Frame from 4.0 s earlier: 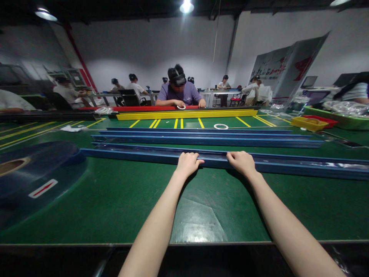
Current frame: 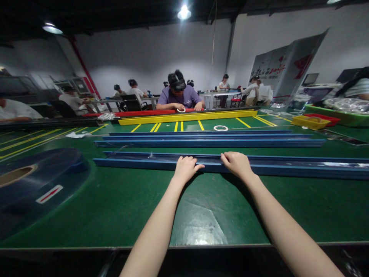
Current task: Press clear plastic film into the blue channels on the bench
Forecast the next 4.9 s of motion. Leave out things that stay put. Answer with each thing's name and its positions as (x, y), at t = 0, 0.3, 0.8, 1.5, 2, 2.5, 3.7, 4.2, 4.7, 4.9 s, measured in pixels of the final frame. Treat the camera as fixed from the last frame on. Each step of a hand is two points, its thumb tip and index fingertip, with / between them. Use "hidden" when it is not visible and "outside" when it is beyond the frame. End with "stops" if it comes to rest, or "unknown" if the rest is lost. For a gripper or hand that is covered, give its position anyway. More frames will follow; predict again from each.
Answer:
long blue channel lined with clear film: (233, 164) (233, 164) (233, 165) (233, 165) (233, 165) (233, 165) (245, 165) stops
right hand: (222, 155)/(225, 162) (220, 155)/(224, 162) (215, 159)/(218, 164) (202, 168)/(206, 165) (202, 161)/(203, 163) (207, 157)/(211, 163) (229, 152)/(233, 163) (227, 151)/(229, 160) (216, 157)/(220, 163) (218, 156)/(223, 163)

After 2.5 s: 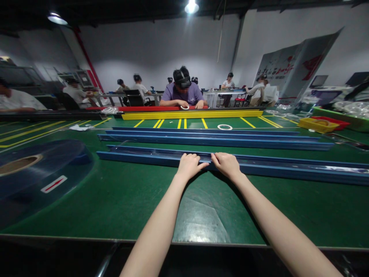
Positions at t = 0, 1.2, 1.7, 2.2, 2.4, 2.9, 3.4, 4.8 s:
long blue channel lined with clear film: (238, 165) (250, 165) stops
right hand: (212, 155)/(215, 161) (234, 151)/(237, 163) (233, 151)/(234, 159) (221, 156)/(224, 163) (223, 155)/(227, 162) (223, 154)/(225, 161) (222, 154)/(225, 161) (215, 155)/(218, 162)

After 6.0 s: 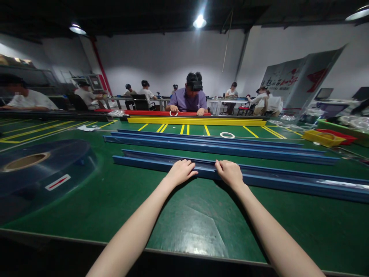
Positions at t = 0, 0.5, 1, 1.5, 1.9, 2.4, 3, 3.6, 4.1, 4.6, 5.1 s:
left hand: (198, 173)/(192, 169) (192, 173)/(185, 170) (198, 175)/(190, 172) (198, 175)/(190, 172) (198, 175)/(190, 172) (198, 175)/(190, 172) (198, 174)/(189, 174) (198, 175)/(190, 172) stops
right hand: (216, 161)/(219, 170) (220, 162)/(225, 170) (226, 163)/(231, 174) (224, 163)/(230, 175) stops

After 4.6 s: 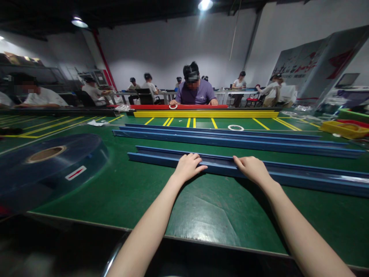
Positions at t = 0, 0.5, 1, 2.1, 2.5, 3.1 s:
long blue channel lined with clear film: (271, 173) (271, 173) (271, 173) (266, 172) (257, 169) (243, 164)
right hand: (233, 158)/(238, 169) (233, 158)/(238, 169) (233, 158)/(238, 169) (226, 160)/(232, 171) (209, 166)/(217, 171) (198, 166)/(204, 167)

